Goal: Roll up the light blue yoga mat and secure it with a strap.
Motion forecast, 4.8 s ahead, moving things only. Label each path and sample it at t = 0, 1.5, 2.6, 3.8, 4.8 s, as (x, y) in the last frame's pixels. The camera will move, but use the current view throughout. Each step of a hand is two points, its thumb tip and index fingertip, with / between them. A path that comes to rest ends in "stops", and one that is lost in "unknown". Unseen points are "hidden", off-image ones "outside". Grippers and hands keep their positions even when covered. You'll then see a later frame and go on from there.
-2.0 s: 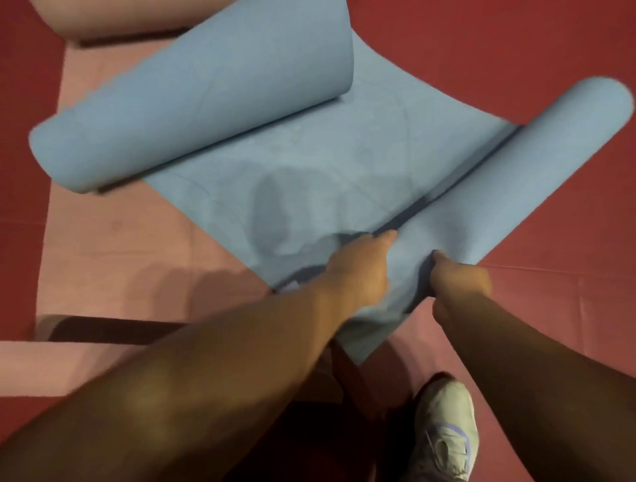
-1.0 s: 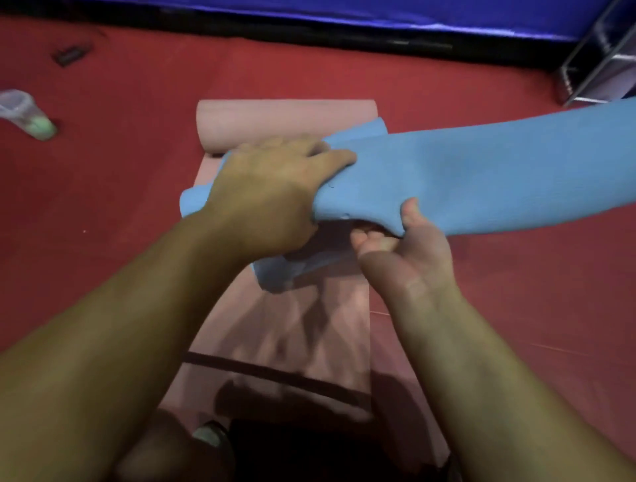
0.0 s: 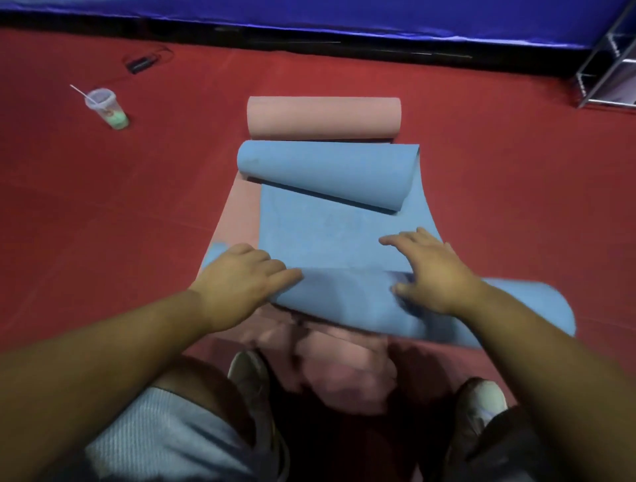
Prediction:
light blue yoga mat: (343, 244) (348, 280) stops
left hand: (263, 286)/(291, 272) (344, 347)/(345, 309) (364, 327)/(333, 309) (358, 331)/(333, 297) (349, 360)/(347, 329)
right hand: (390, 290)/(382, 242) (385, 356)/(393, 317) (373, 335)/(380, 310) (361, 321)/(384, 308) (356, 365)/(367, 334)

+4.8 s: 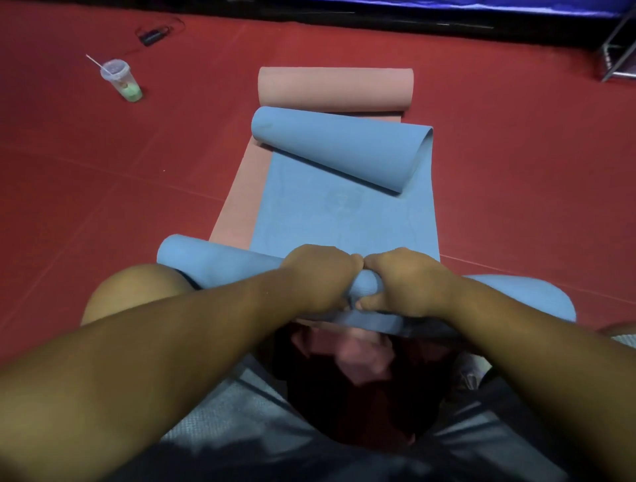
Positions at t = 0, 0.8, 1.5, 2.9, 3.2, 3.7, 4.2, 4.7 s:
light blue yoga mat: (353, 229) (351, 235) (348, 238) (338, 237) (337, 236) (333, 238) (328, 240) (329, 234)
left hand: (348, 302)/(347, 275) (343, 322)/(349, 302) (344, 320)/(348, 286) (341, 324)/(344, 294) (343, 326)/(351, 287) (335, 341)/(348, 298) (328, 341)/(341, 295) (333, 327)/(341, 282)
right hand: (354, 304)/(365, 280) (352, 325)/(356, 288) (354, 322)/(357, 289) (358, 322)/(354, 287) (364, 330)/(357, 303) (362, 340)/(347, 310) (359, 339)/(342, 305) (352, 325)/(349, 295)

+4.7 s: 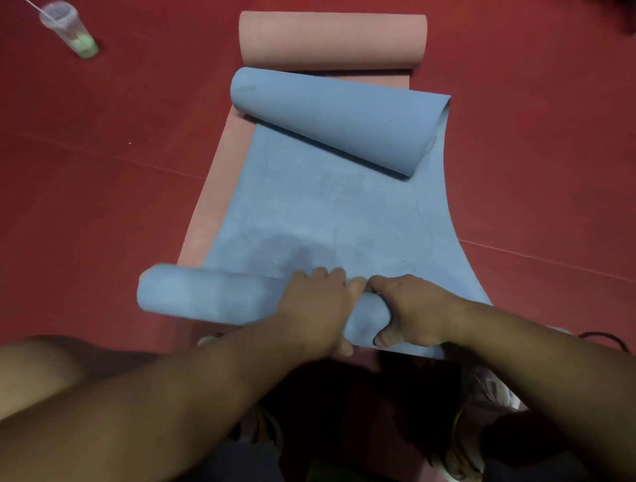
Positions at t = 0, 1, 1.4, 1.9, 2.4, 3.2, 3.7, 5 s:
light blue yoga mat: (340, 224) (335, 225) (337, 227) (339, 230) (334, 231) (334, 240) stops
left hand: (348, 344)/(356, 285) (344, 330)/(353, 277) (341, 331)/(344, 293) (341, 337)/(338, 298) (344, 333)/(342, 289) (343, 342)/(354, 281) (347, 342)/(361, 270) (342, 338)/(352, 283)
right hand: (374, 343)/(369, 302) (368, 334)/(366, 301) (361, 328)/(355, 281) (366, 345)/(353, 280) (365, 347)/(353, 276) (369, 345)/(357, 290) (375, 336)/(363, 287) (363, 349)/(363, 283)

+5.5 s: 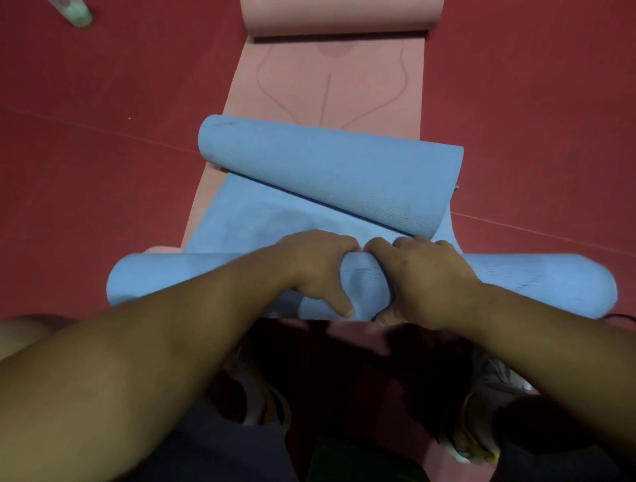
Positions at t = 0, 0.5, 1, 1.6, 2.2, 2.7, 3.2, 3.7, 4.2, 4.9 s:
light blue yoga mat: (340, 223) (344, 229) (345, 236) (351, 232) (363, 259) (371, 265) (371, 265) (367, 266) (367, 277) (366, 279)
left hand: (356, 314)/(360, 261) (352, 320)/(360, 261) (349, 329)/(363, 266) (361, 325)/(374, 249) (350, 319)/(370, 239) (349, 329)/(369, 257) (354, 331)/(377, 249) (353, 328)/(382, 233) (355, 336)/(376, 259) (366, 331)/(371, 249)
right hand: (373, 323)/(370, 258) (378, 326)/(376, 264) (375, 339)/(376, 273) (381, 326)/(377, 264) (381, 316)/(379, 257) (386, 326)/(381, 270) (387, 326)/(373, 260) (384, 319)/(380, 263) (384, 334)/(375, 272) (386, 327)/(370, 265)

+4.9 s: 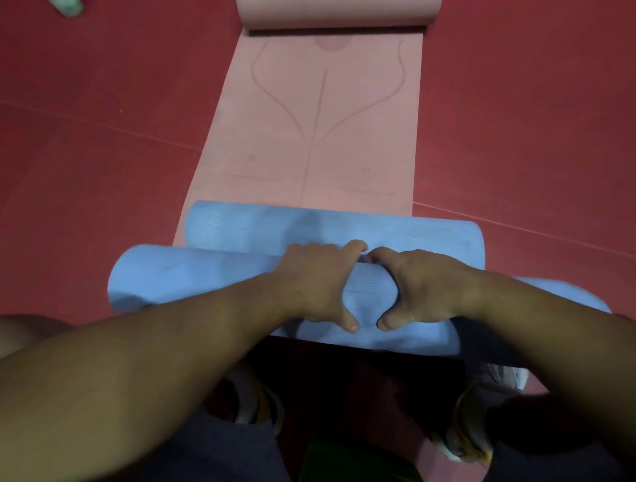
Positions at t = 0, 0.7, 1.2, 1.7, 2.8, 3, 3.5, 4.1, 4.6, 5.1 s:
light blue yoga mat: (360, 278) (357, 290) (353, 305) (351, 320) (342, 330) (346, 327) (333, 271) (335, 280) (345, 292) (345, 286)
left hand: (359, 331)/(365, 248) (349, 344)/(362, 279) (343, 361)/(354, 295) (342, 370)/(345, 333) (362, 321)/(350, 326) (342, 370)/(336, 350) (338, 363)/(344, 322) (328, 369)/(332, 316) (331, 348)/(336, 280) (326, 343)/(334, 289)
right hand: (379, 328)/(364, 264) (377, 356)/(355, 278) (380, 368)/(354, 286) (374, 373)/(355, 316) (377, 383)/(350, 325) (376, 377)/(360, 345) (348, 303)/(355, 279) (378, 376)/(363, 313) (375, 360)/(370, 297) (369, 339)/(368, 287)

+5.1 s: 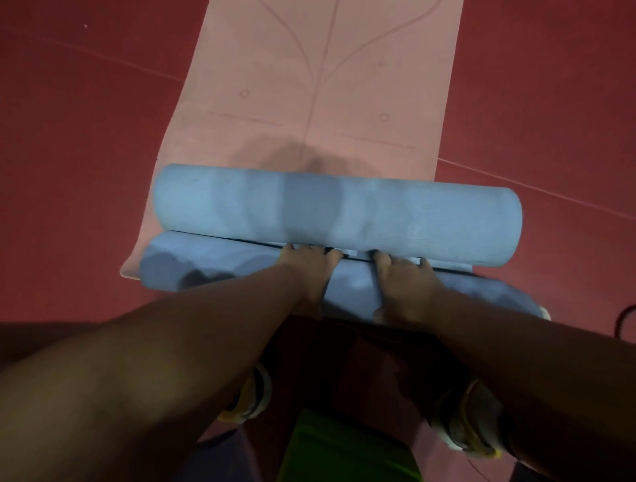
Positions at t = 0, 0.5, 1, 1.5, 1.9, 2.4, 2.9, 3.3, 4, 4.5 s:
light blue yoga mat: (350, 256) (358, 254) (353, 257) (356, 242) (359, 244) (360, 238) (358, 234) (355, 228) (356, 236) (354, 223)
left hand: (323, 322)/(336, 258) (329, 307)/(351, 244) (329, 306)/(352, 262) (335, 314)/(353, 232) (334, 315)/(350, 236) (335, 295)/(353, 238) (330, 299)/(347, 221) (334, 291)/(345, 213) (328, 288)/(346, 237) (337, 261)/(345, 215)
right hand: (374, 320)/(377, 259) (382, 308)/(378, 233) (375, 320)/(372, 246) (385, 307)/(386, 245) (380, 284)/(382, 239) (376, 298)/(374, 228) (382, 302)/(377, 246) (367, 325)/(376, 242) (367, 306)/(373, 223) (368, 295)/(376, 215)

